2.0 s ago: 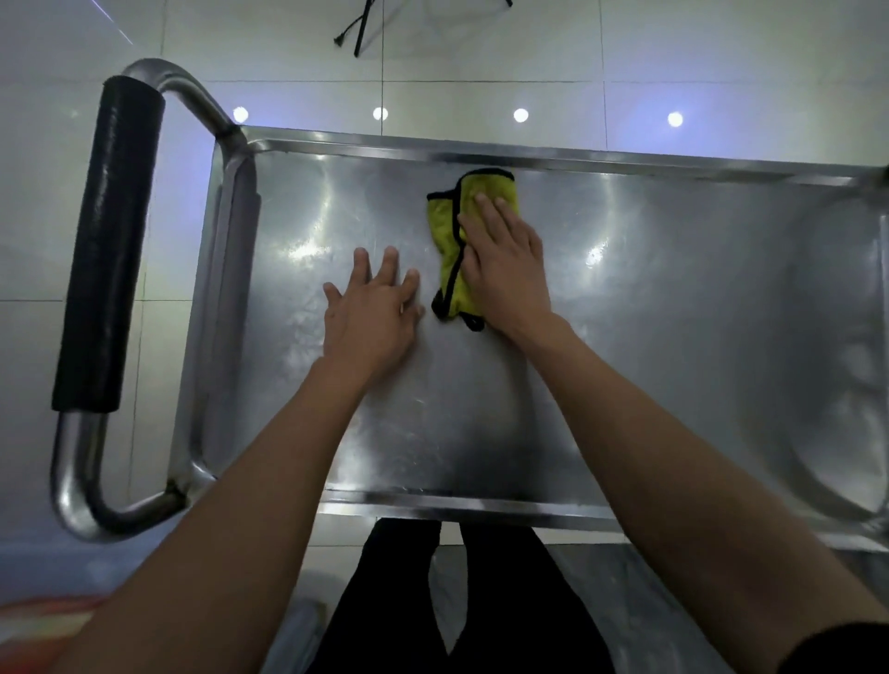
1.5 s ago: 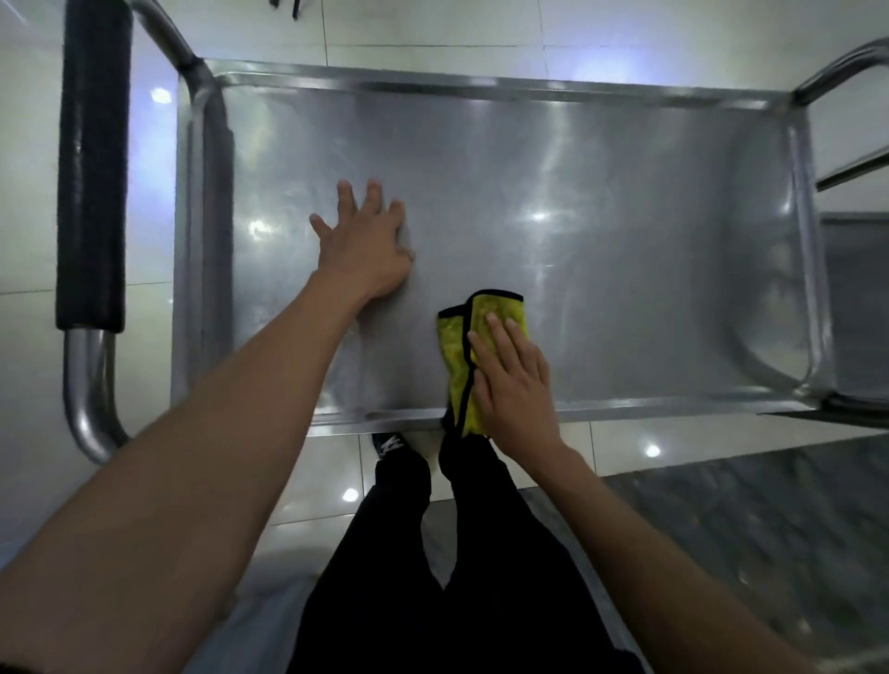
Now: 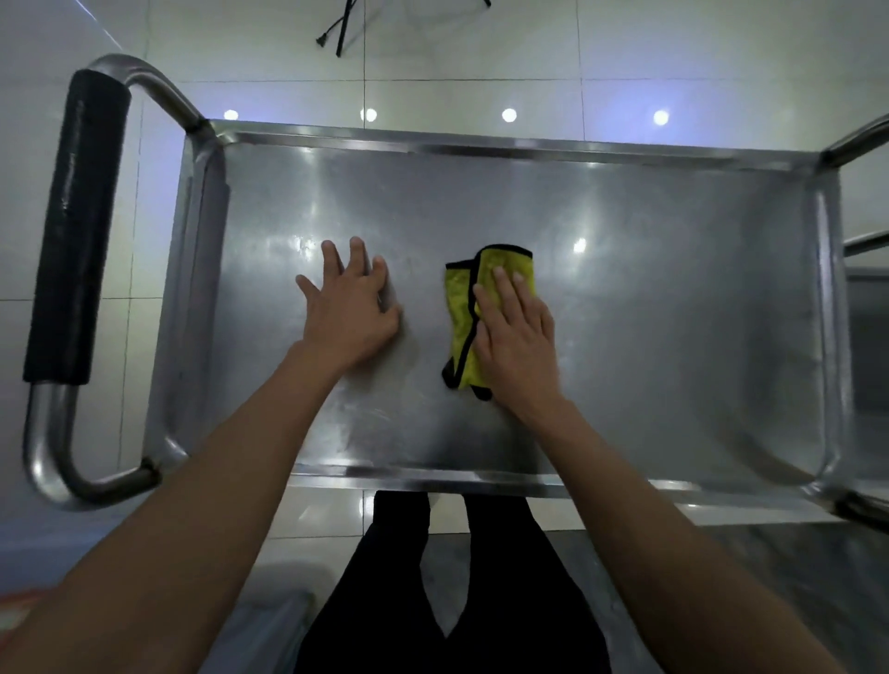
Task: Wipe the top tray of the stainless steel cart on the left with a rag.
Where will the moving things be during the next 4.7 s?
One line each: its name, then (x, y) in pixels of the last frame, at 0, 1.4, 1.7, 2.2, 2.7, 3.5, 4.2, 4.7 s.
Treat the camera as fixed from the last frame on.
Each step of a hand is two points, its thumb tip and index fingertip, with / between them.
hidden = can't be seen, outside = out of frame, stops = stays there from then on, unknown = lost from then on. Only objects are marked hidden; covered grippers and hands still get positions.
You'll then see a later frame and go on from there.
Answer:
yellow rag with black trim: (486, 317) (553, 191) (567, 328) (584, 420) (615, 218) (655, 433) (690, 261) (701, 223)
left hand: (394, 309)/(373, 269) (496, 332)/(489, 295) (494, 331)/(491, 292) (493, 336)/(489, 305) (495, 333)/(484, 311) (592, 335)/(582, 298) (599, 344)/(581, 306) (598, 332)/(580, 298)
right hand: (484, 325)/(485, 288) (545, 202)/(546, 169) (552, 339)/(566, 297) (565, 431)/(590, 388) (604, 220)/(617, 182) (640, 443)/(663, 403) (680, 264)/(701, 230) (695, 223)/(712, 191)

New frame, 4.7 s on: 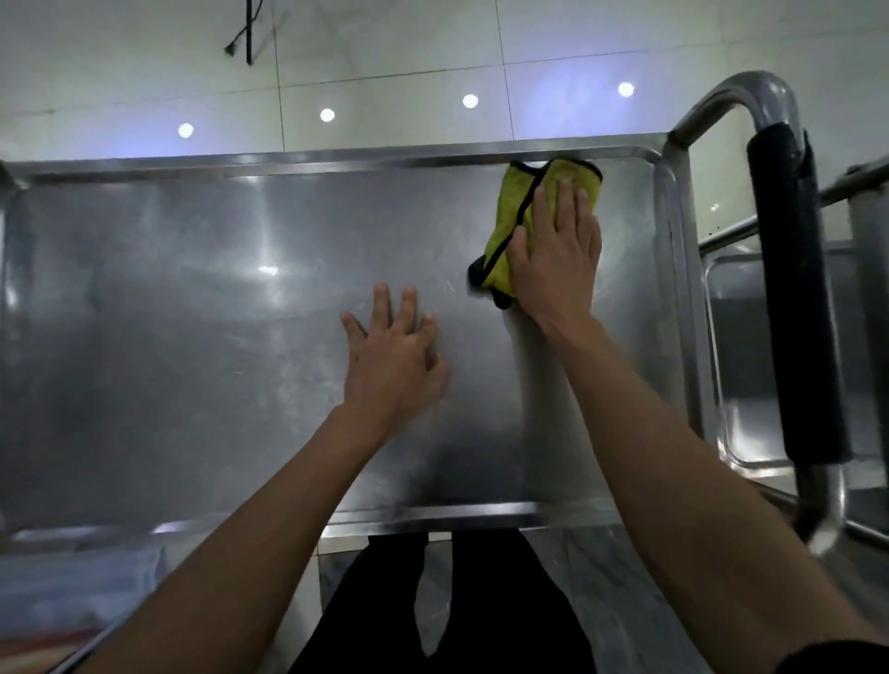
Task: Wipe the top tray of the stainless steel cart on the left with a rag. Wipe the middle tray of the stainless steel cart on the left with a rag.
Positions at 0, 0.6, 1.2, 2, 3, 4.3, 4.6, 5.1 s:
yellow rag with black trim: (538, 228) (598, 458) (620, 230) (521, 383) (475, 610) (441, 476) (431, 450) (437, 445)
left hand: (438, 356)/(425, 319) (519, 366)/(521, 326) (519, 369)/(518, 335) (415, 400)/(416, 377) (375, 650)/(375, 603) (379, 482)/(377, 458) (378, 444)/(377, 426) (402, 455)/(403, 437)
right hand: (527, 230)/(546, 193) (585, 460)/(619, 426) (608, 225)/(640, 196) (519, 398)/(521, 359) (485, 640)/(478, 583) (446, 486)/(444, 458) (440, 457)/(437, 434) (440, 450)/(443, 423)

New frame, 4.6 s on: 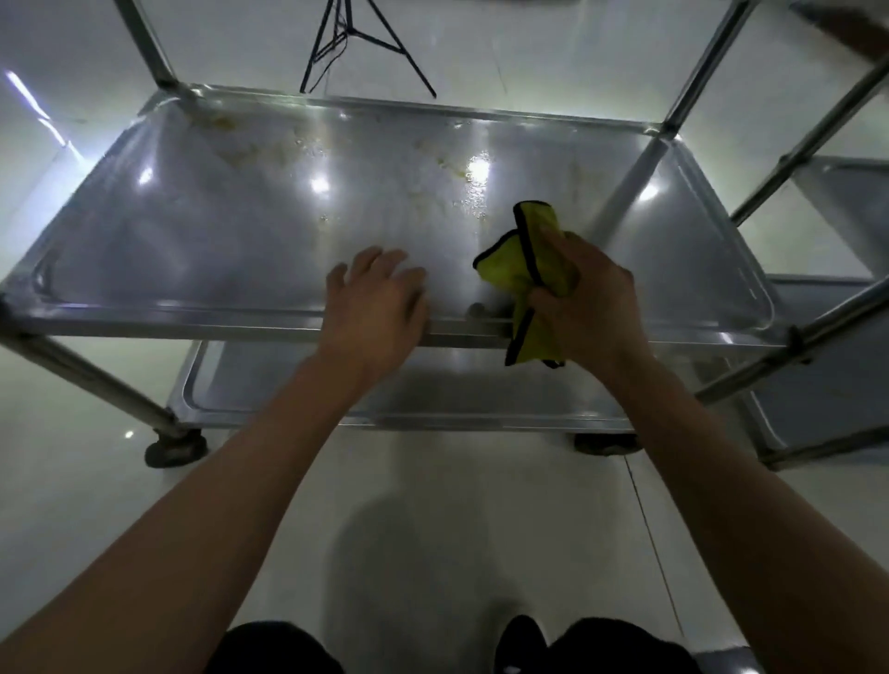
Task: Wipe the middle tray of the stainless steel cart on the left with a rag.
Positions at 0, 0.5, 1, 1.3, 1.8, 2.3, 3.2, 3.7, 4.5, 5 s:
yellow rag with black trim: (525, 278) (529, 289) (513, 289) (512, 291) (572, 289) (646, 292) (527, 278) (439, 267) (651, 237) (604, 219)
left hand: (421, 296)/(419, 278) (468, 298)/(467, 278) (475, 323)/(482, 311) (491, 321)/(489, 322) (488, 323)/(490, 327) (489, 322)/(489, 325) (420, 318)/(428, 269) (401, 313)/(401, 252) (474, 282)/(477, 285) (470, 282)/(479, 281)
right hand: (542, 291)/(543, 229) (539, 286)/(546, 233) (523, 290)/(523, 271) (525, 307)/(519, 288) (589, 308)/(576, 292) (662, 304)/(649, 284) (519, 296)/(529, 263) (447, 271)/(436, 244) (666, 248)/(653, 226) (608, 234)/(605, 201)

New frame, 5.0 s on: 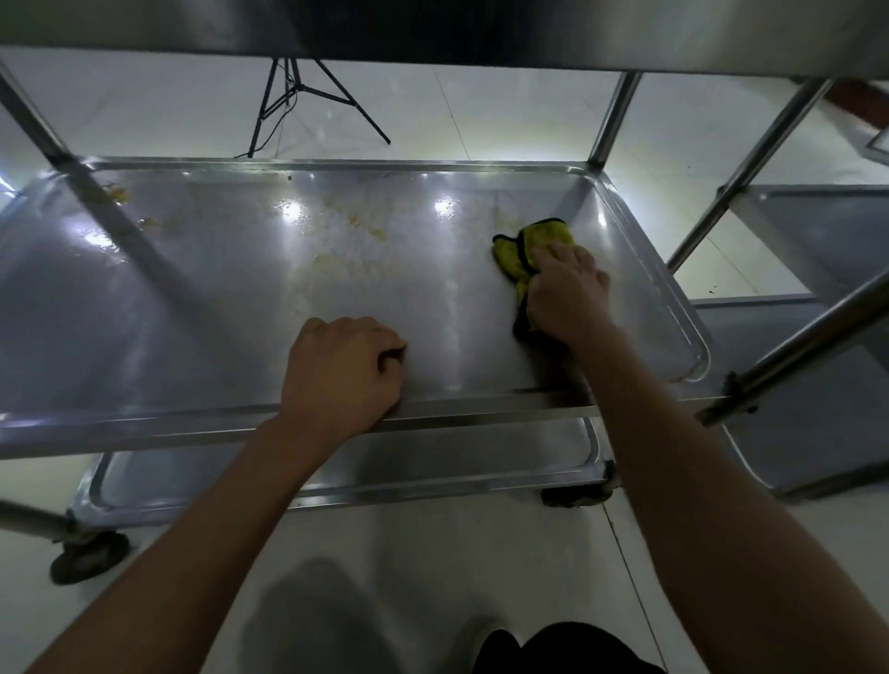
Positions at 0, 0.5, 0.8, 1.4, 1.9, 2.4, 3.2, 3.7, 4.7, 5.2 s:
yellow rag with black trim: (535, 268) (379, 258) (334, 262) (488, 240) (577, 224) (433, 208) (431, 210) (533, 196) (566, 185) (415, 179)
left hand: (382, 357)/(398, 352) (358, 371)/(377, 347) (350, 377)/(361, 356) (401, 313)/(384, 330) (409, 320)/(399, 327) (412, 314)/(393, 330) (420, 316)/(402, 331) (436, 309)/(416, 322) (458, 249)/(431, 263) (458, 252)/(441, 255)
right hand: (540, 284)/(535, 249) (387, 276)/(373, 238) (344, 274)/(324, 245) (502, 244)/(486, 224) (587, 240)/(577, 219) (441, 222)/(429, 205) (448, 212)/(429, 202) (544, 197)/(537, 195) (565, 197)/(566, 195) (423, 188)/(416, 179)

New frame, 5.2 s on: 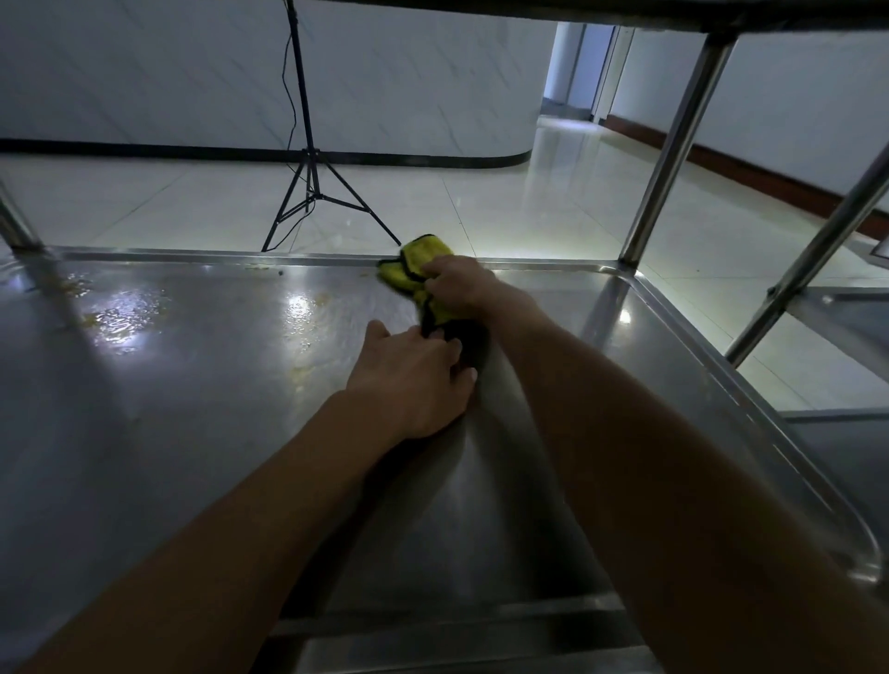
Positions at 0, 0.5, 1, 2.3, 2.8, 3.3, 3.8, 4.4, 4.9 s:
yellow rag with black trim: (422, 275) (445, 277) (568, 302) (356, 482) (318, 478) (320, 494) (283, 527) outside outside
left hand: (473, 362)/(451, 364) (484, 365)/(456, 367) (490, 369)/(459, 363) outside outside outside outside outside outside
right hand: (431, 285)/(424, 275) (463, 287)/(442, 273) (587, 309)/(566, 293) (357, 523)/(364, 465) (322, 516)/(322, 467) (327, 534)/(327, 481) (272, 578)/(289, 507) outside outside

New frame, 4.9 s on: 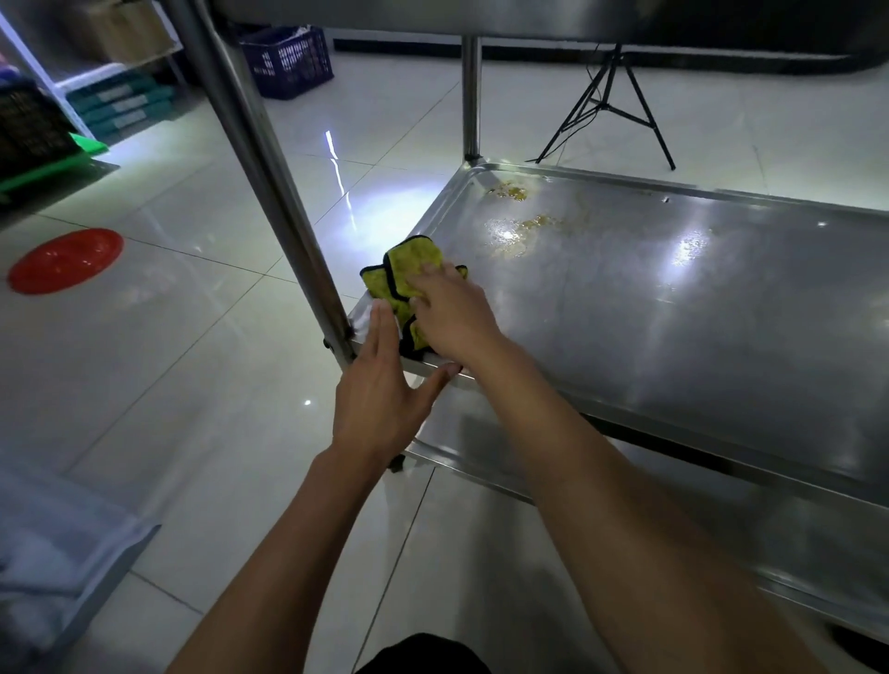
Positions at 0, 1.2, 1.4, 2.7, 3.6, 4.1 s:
yellow rag with black trim: (410, 285) (796, 307) (691, 275) (656, 252) (705, 238) (528, 212)
left hand: (458, 363)/(396, 304) (538, 342)/(518, 337) (541, 342)/(523, 335) (516, 281)/(507, 270) (529, 283)/(513, 292) (503, 291)/(488, 292)
right hand: (420, 293)/(410, 280) (809, 319)/(796, 306) (695, 289)/(689, 272) (669, 259)/(653, 248) (705, 245)/(706, 237) (520, 226)/(523, 227)

